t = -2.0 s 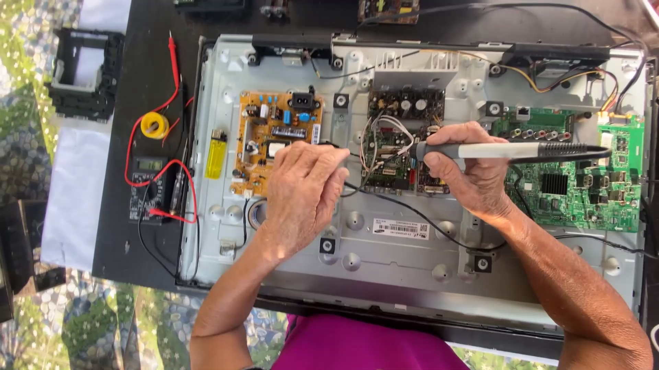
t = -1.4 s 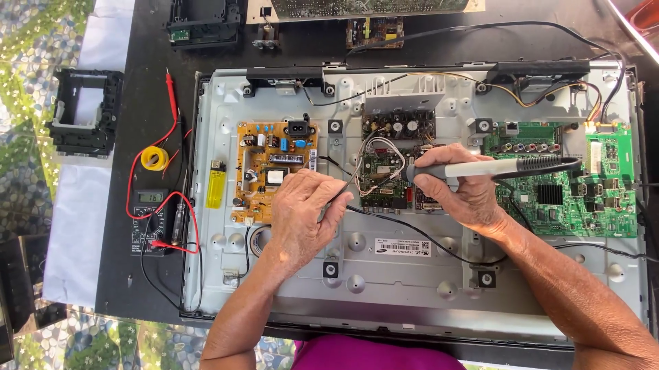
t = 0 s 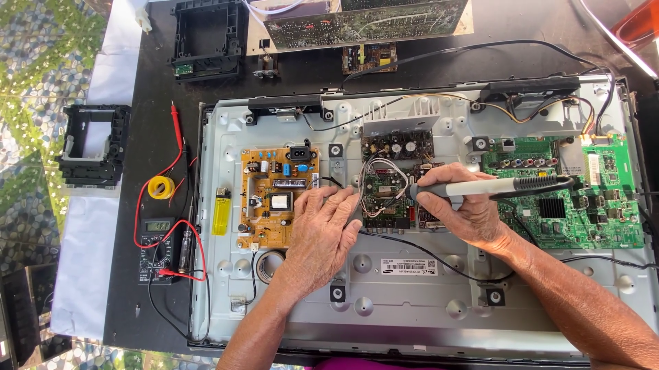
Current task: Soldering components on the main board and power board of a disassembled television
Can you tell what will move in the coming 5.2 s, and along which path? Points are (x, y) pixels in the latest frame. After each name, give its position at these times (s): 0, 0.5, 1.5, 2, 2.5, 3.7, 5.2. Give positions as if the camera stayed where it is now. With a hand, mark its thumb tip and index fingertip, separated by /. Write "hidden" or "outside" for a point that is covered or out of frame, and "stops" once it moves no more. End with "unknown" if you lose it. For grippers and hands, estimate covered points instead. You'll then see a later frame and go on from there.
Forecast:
white and grey soldering iron: (481, 187) (482, 184) (488, 195) (487, 191) (491, 188) (490, 185) (360, 104)
left hand: (359, 221)/(360, 197) (359, 223)/(358, 200) (362, 226)/(360, 203) (365, 230)/(361, 204) (367, 232)/(361, 204) (368, 232)/(360, 207) (270, 226)/(259, 211)
right hand: (421, 190)/(422, 177) (428, 191)/(429, 183) (424, 198)/(426, 190) (423, 196)/(426, 188) (429, 195)/(432, 187) (432, 193)/(436, 189) (298, 138)/(307, 138)

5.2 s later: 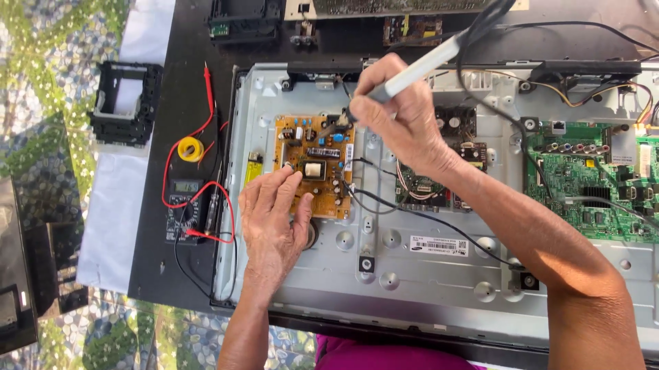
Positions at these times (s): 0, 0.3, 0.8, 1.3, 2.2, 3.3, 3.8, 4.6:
white and grey soldering iron: (424, 65) (407, 93) (419, 96) (413, 107) (415, 108) (413, 115) (414, 123) (415, 113)
left hand: (308, 191)/(299, 175) (317, 178)/(308, 162) (319, 176)/(312, 165) stops
right hand: (354, 97)/(361, 99) (351, 113)/(347, 99) (365, 121)/(373, 106) (365, 118)/(371, 110) (363, 119)/(374, 112) (361, 122)/(370, 114) (361, 125)/(368, 117) (360, 117)/(366, 106)

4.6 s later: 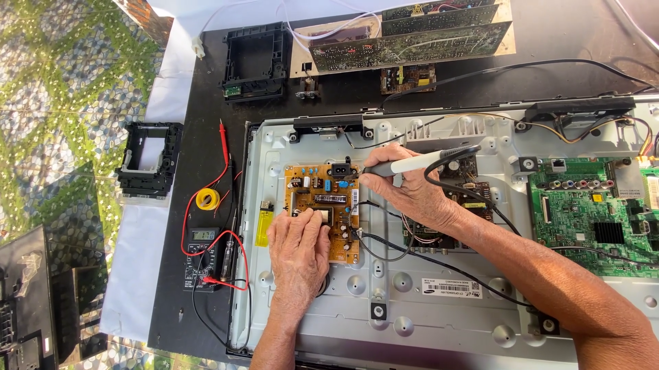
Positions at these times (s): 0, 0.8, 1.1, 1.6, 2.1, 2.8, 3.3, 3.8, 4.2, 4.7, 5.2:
white and grey soldering iron: (412, 163) (414, 177) (408, 190) (412, 188) (402, 201) (400, 198) (420, 175) (412, 181) (418, 183) (400, 197) (396, 198)
right hand: (360, 170)/(365, 158) (354, 186)/(361, 171) (352, 190)/(357, 180) (360, 188)/(366, 184) (356, 196)/(361, 190) (355, 197)/(357, 189) (363, 185)/(368, 177) (360, 192)/(366, 186) (357, 194)/(362, 185) (349, 198)/(347, 183) (347, 199)/(344, 186)

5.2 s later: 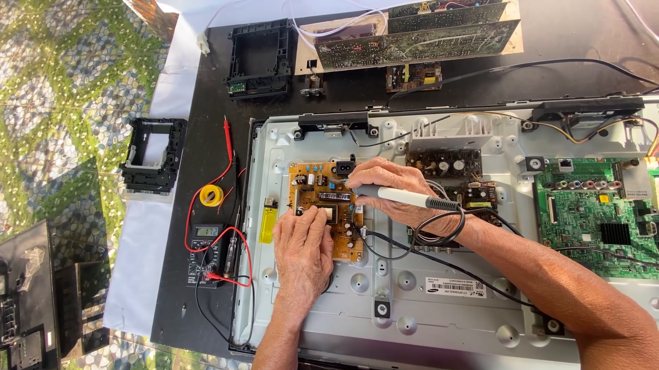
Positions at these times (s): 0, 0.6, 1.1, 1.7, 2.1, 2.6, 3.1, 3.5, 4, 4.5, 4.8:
white and grey soldering iron: (402, 196) (404, 191) (416, 177) (412, 181) stops
right hand: (352, 196)/(350, 183) (352, 197)/(351, 180) (360, 196)/(365, 184) (365, 196)/(370, 190) (367, 195)/(368, 192) (369, 199)/(368, 194) (368, 199)/(367, 196) (368, 197)/(366, 195) (366, 191)/(380, 197) (368, 196)/(369, 193) (366, 194)/(369, 190)

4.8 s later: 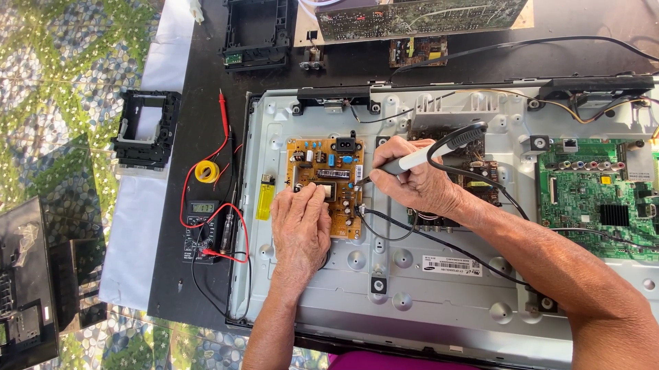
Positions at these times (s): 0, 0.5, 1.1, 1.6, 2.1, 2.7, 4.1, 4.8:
white and grey soldering iron: (417, 158) (418, 156) (430, 150) (424, 179) (430, 213) (430, 210) (436, 206) (436, 204)
right hand: (367, 170)/(370, 166) (372, 164)/(375, 164) (372, 167)/(376, 163) (368, 205)/(368, 194) (372, 222)/(373, 208) (374, 223)/(375, 208) (378, 225)/(374, 215) (379, 226)/(376, 216)

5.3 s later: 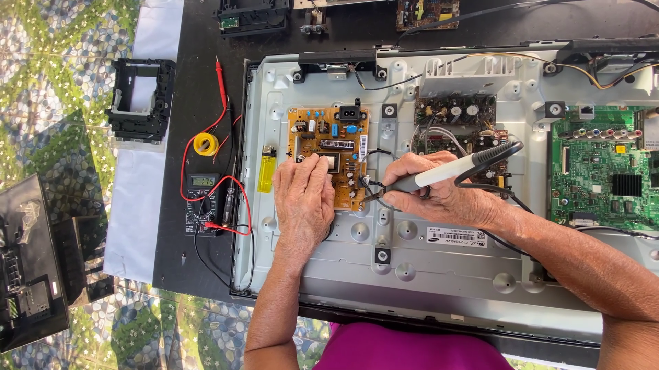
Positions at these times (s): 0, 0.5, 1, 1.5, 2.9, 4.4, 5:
white and grey soldering iron: (443, 172) (446, 177) (440, 186) (438, 208) (382, 159) (397, 133) (397, 136)
right hand: (383, 190)/(379, 179) (380, 194)/(380, 183) (379, 199)/(378, 188) (379, 211)/(375, 200) (350, 184)/(352, 171) (354, 149)/(352, 143) (355, 148)/(351, 143)

